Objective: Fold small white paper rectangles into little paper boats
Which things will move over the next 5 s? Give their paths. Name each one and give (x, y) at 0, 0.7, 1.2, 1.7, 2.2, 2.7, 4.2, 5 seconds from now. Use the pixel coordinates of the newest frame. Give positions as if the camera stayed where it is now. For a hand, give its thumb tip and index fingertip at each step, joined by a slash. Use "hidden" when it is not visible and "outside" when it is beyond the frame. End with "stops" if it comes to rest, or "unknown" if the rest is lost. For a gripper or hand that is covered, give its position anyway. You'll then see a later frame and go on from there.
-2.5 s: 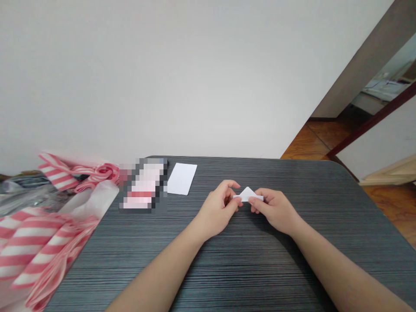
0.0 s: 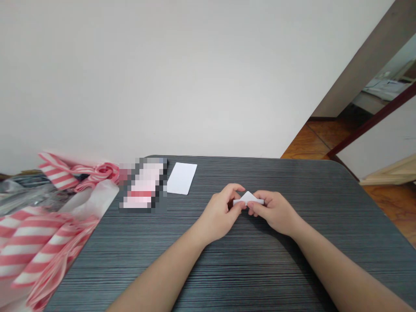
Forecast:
folded white paper: (248, 198) (250, 196) (247, 195) (245, 198) (243, 199) (242, 199) stops
left hand: (243, 204)/(246, 195) (240, 200)/(241, 193) (241, 199)/(242, 196) (241, 197)/(241, 204) stops
right hand: (250, 205)/(249, 212) (251, 201)/(252, 209) (253, 199)/(254, 208) (256, 194)/(249, 202) (255, 197)/(252, 205) (253, 200)/(253, 202) (252, 202)/(245, 197) (251, 199)/(248, 203)

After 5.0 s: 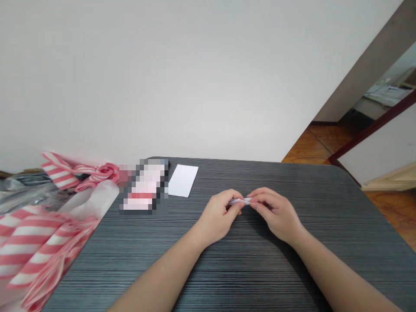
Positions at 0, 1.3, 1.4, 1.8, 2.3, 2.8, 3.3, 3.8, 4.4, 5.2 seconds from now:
left hand: (243, 202)/(245, 206) (245, 203)/(245, 208) (244, 203)/(245, 207) (244, 202)/(244, 205) (242, 200)/(242, 202) (243, 202)/(244, 198) (244, 205)/(246, 206) (246, 205)/(246, 214) (245, 204)/(245, 210) (246, 204)/(245, 209)
right hand: (253, 203)/(249, 207) (253, 202)/(253, 208) (252, 203)/(252, 206) (254, 201)/(252, 206) (250, 207)/(248, 205) (252, 204)/(250, 205) (252, 204)/(250, 207) (251, 205)/(246, 206) (252, 211)/(245, 209) (252, 213)/(244, 216)

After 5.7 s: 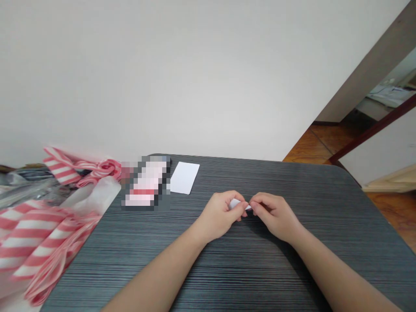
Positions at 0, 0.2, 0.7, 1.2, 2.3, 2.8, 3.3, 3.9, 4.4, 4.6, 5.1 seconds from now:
folded white paper: (237, 204) (237, 205) (237, 204) (237, 205) (244, 203) (247, 200) (248, 199) (245, 208) (250, 214) (259, 215) (248, 200)
left hand: (248, 204)/(247, 211) (247, 205)/(247, 211) (247, 206)/(248, 212) (248, 207)/(248, 212) (246, 201)/(246, 212) (247, 202)/(246, 212) (245, 199)/(246, 210) (242, 202)/(255, 200) (247, 208)/(258, 203) (248, 210)/(254, 212) (244, 200)/(240, 209)
right hand: (252, 205)/(251, 214) (252, 206)/(252, 217) (251, 207)/(251, 215) (251, 208)/(251, 216) (255, 204)/(255, 212) (256, 200)/(256, 208) (257, 199)/(257, 207) (255, 201)/(256, 210) (253, 201)/(253, 206) (251, 204)/(248, 205) (257, 198)/(253, 199)

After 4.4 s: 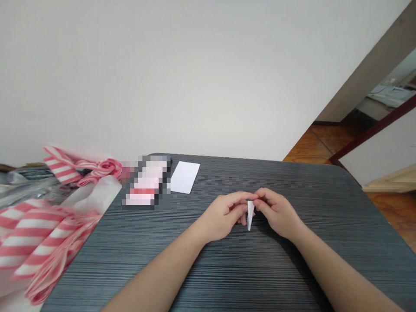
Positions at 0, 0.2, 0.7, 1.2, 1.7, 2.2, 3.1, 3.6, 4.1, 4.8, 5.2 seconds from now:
folded white paper: (250, 213) (260, 214) (249, 199) (247, 197) (247, 195) (246, 196) (248, 198) stops
left hand: (247, 208)/(258, 202) (249, 209)/(255, 211) (244, 199)/(240, 209) (244, 200)/(247, 208) (244, 199)/(248, 205) (243, 198)/(246, 205) (247, 201)/(250, 205) (244, 199)/(249, 204) (244, 200)/(247, 206) stops
right hand: (254, 201)/(253, 205) (252, 204)/(249, 205) (257, 197)/(254, 199) (256, 199)/(255, 192) (258, 199)/(253, 192) (256, 200)/(252, 195) (256, 197)/(254, 196) (255, 199)/(252, 199) stops

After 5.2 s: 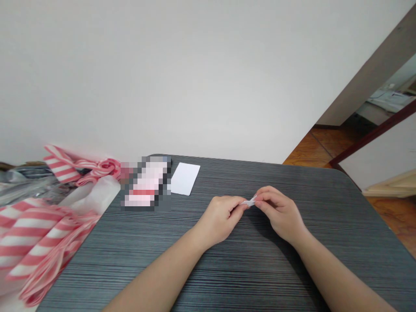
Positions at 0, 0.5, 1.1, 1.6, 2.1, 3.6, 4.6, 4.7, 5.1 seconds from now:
folded white paper: (249, 202) (249, 202) (249, 202) (248, 203) (250, 202) (244, 209) (241, 222) (240, 222) (246, 211)
left hand: (247, 205)/(249, 212) (248, 206)/(250, 211) (247, 205)/(249, 212) (248, 205)/(250, 213) (247, 205)/(248, 212) (250, 209)/(249, 216) (251, 205)/(249, 218) stops
right hand: (256, 201)/(253, 205) (256, 202)/(254, 205) (256, 202)/(254, 205) (256, 203)/(254, 207) (257, 201)/(256, 205) (252, 208)/(251, 214) (255, 212)/(247, 217) (254, 213)/(247, 218) (254, 203)/(253, 218)

